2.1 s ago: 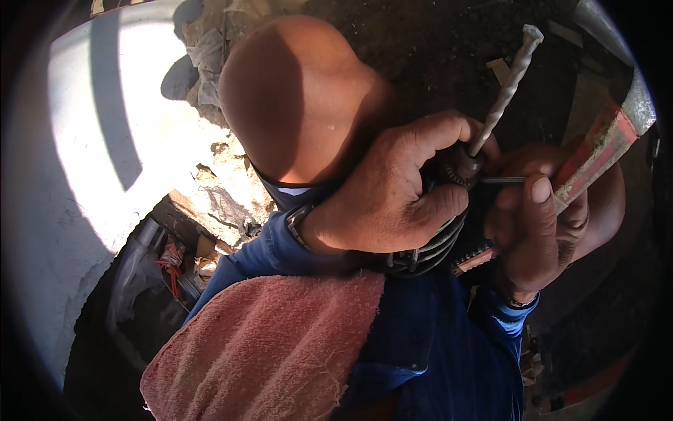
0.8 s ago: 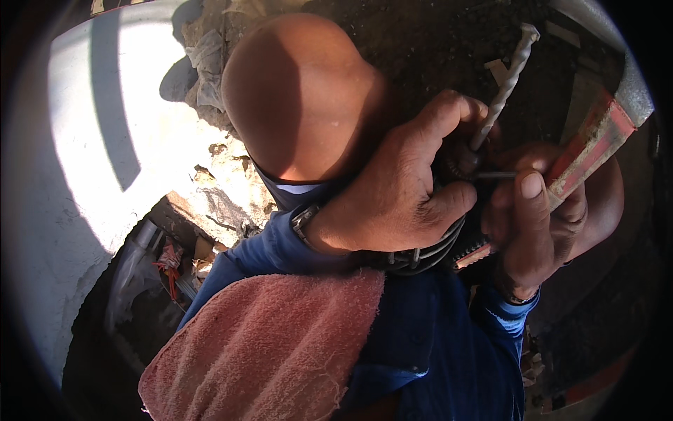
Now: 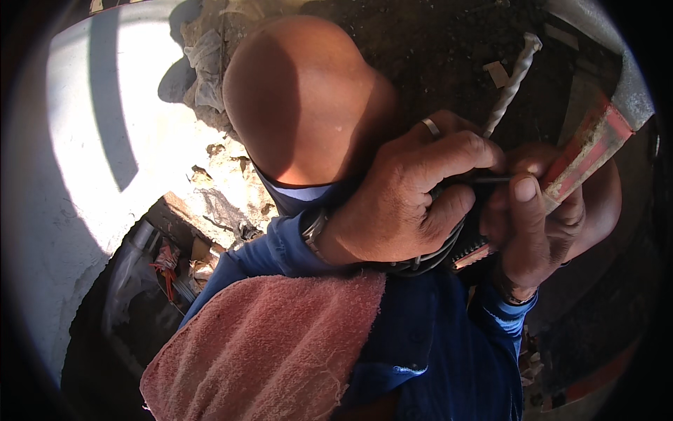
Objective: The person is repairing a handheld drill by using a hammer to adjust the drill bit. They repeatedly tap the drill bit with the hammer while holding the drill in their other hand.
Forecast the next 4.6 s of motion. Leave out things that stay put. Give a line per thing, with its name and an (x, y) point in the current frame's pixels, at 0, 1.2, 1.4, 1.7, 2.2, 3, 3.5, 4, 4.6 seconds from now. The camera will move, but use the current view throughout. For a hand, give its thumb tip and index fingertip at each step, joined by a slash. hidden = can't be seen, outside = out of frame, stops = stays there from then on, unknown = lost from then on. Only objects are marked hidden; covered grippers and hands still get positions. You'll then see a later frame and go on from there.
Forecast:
green electric drill with coiled cord and bit: (437, 247) (439, 237) (434, 229) (434, 232) (439, 218) (455, 192) (461, 190) (455, 201) (443, 211)
claw hammer with red handle: (585, 154) (637, 316) (583, 240) hidden (625, 262) (609, 201) (607, 197) (600, 209) (623, 295)
steel nail: (490, 180) (515, 162) (504, 153) (510, 156) (505, 141) (493, 133) (498, 132) (496, 129) (497, 139)
left hand: (457, 179)/(496, 165) (505, 161)/(489, 160) (500, 159)/(479, 155) (504, 158)/(481, 156) (507, 158)/(498, 149) (488, 136)/(491, 147) (494, 135)/(494, 142) (495, 142)/(485, 133) (495, 148)/(486, 138)

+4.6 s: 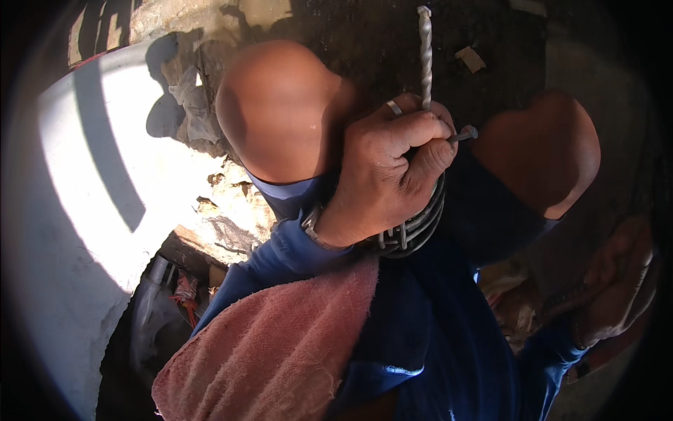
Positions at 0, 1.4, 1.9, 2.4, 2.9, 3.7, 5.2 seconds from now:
green electric drill with coiled cord and bit: (421, 213) (426, 209) (418, 209) (427, 200) (429, 194) (430, 204) (432, 205)
claw hammer with red handle: (625, 258) (633, 279) (562, 194) (601, 176) (597, 165) (567, 189) (627, 245)
steel nail: (461, 136) (469, 131) (456, 140) (457, 130) (450, 126) (457, 125) (464, 133)
left hand: (460, 145)/(451, 137) (464, 141)/(455, 140) (449, 142)/(441, 142) (452, 139)/(454, 141) (443, 133)/(451, 133) (461, 135)/(457, 129) (464, 145)/(466, 151)
right hand: (640, 237)/(656, 203) (636, 267)/(650, 224) (586, 237)/(596, 184) (585, 205)/(610, 153) (583, 200)/(602, 145) (556, 232)/(587, 166) (625, 258)/(638, 207)

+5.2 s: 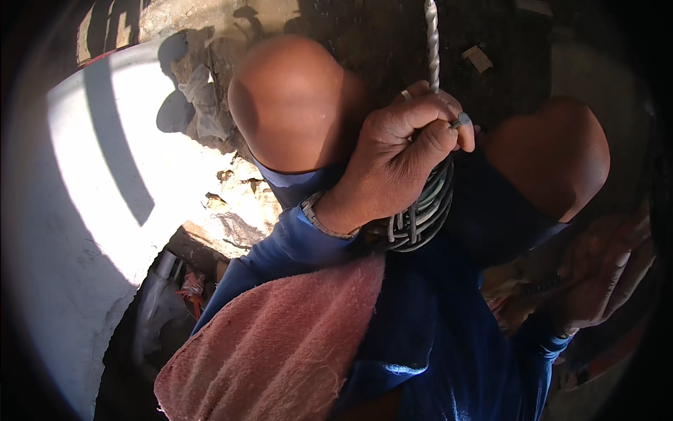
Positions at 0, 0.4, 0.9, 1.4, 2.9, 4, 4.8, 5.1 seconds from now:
claw hammer with red handle: (631, 234) (608, 156) (600, 153) (633, 231) (613, 160) (630, 269) (628, 269) (617, 172)
steel nail: (457, 123) (445, 118) (448, 111) (456, 114) (451, 117) (461, 122) (463, 128) (451, 123)
left hand: (457, 134)/(461, 142) (446, 124)/(462, 141) (448, 121)/(449, 132) (456, 122)/(446, 132) (451, 123)/(457, 139) (457, 126)/(453, 130) (460, 132)/(458, 137) (439, 127)/(456, 139)
right hand: (630, 246)/(640, 194) (597, 185)/(610, 139) (589, 188)/(603, 140) (652, 231)/(654, 182) (602, 188)/(614, 143) (629, 232)/(628, 186) unknown

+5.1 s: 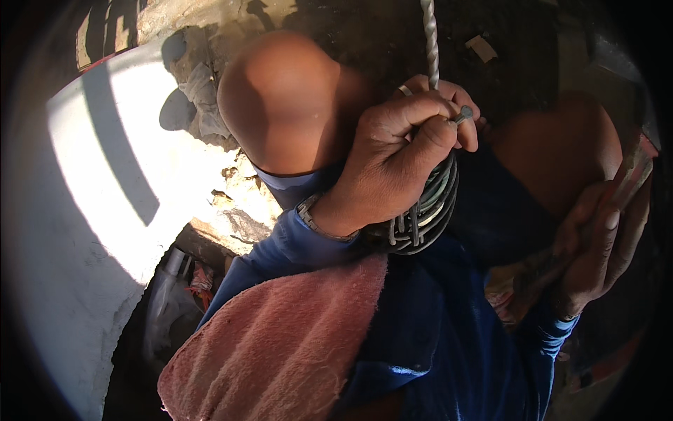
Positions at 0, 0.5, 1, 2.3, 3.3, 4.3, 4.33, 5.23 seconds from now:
green electric drill with coiled cord and bit: (431, 195) (437, 192) (441, 195) (433, 210) (438, 200) (438, 185) (439, 185) (429, 206)
claw hammer with red handle: (631, 177) (630, 165) (625, 169) (634, 294) (645, 215) (498, 279) (484, 280) (485, 286)
steel nail: (461, 117) (460, 112) (466, 113) (470, 122) (476, 118) (429, 94) (435, 100) (430, 132)
left hand: (448, 121)/(466, 135) (458, 119)/(469, 138) (467, 130)/(467, 130) (471, 124)/(463, 130) (478, 123)/(475, 131) (420, 102)/(443, 120) (425, 106)/(445, 122) (424, 141)/(436, 151)
right hand: (620, 204)/(628, 155) (620, 199)/(627, 144) (614, 208)/(625, 145) (650, 252)/(641, 202) (632, 250)/(644, 190) (479, 287)/(484, 270) (481, 287)/(486, 272) (452, 107)/(462, 96)

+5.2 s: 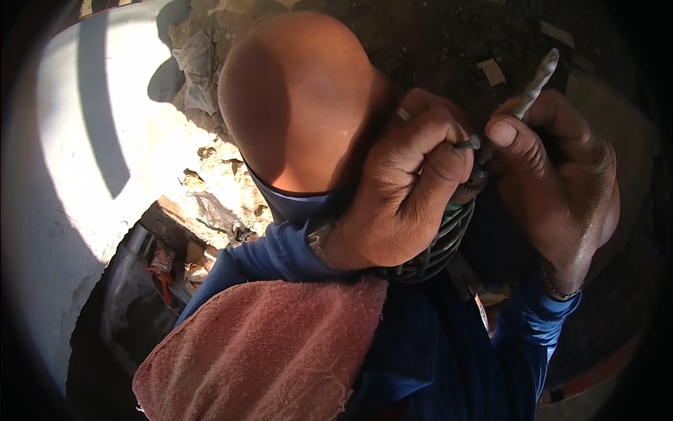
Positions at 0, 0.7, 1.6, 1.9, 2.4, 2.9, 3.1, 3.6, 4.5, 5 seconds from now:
green electric drill with coiled cord and bit: (452, 219) (448, 228) (454, 223) (446, 230) (442, 252) (426, 247) (422, 259) (285, 248) hidden outside
claw hammer with red handle: (475, 300) (475, 300) (475, 300) (475, 300) (475, 300) (466, 292) (467, 293) (629, 299) hidden hidden
steel nail: (466, 144) (469, 166) (471, 158) (471, 168) (486, 195) (485, 181) (488, 197) (316, 153) hidden hidden
left hand: (464, 152)/(464, 164) (465, 170)/(474, 176) (477, 169)/(471, 176) (482, 183)/(480, 182) (471, 192)/(496, 196) (477, 184)/(476, 187) (477, 198)/(478, 198) (317, 166)/(307, 166) unknown
right hand: (493, 125)/(499, 116) (578, 138)/(558, 107) (496, 138)/(511, 129) unknown

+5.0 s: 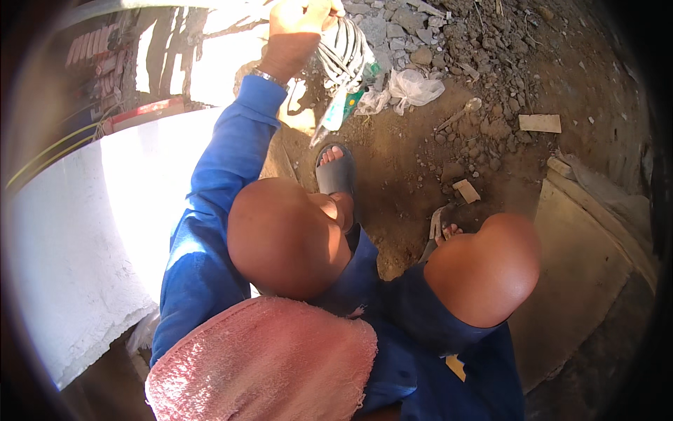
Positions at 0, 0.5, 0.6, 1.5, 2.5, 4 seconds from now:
green electric drill with coiled cord and bit: (348, 65) (368, 81) (374, 81) (348, 74) (294, 24) (261, 21)
steel nail: hidden (372, 43) (382, 49) (361, 35) hidden hidden
left hand: (331, 8)/(333, 10) (383, 47)/(382, 50) (383, 48)/(382, 51) (360, 36)/(355, 35) (273, 5)/(279, 5) (240, 12)/(242, 11)
right hand: (462, 243)/(469, 237) (437, 224)/(443, 228) (430, 228)/(453, 226) (460, 198)/(469, 197) (448, 173)/(453, 186) (394, 84)/(407, 84)

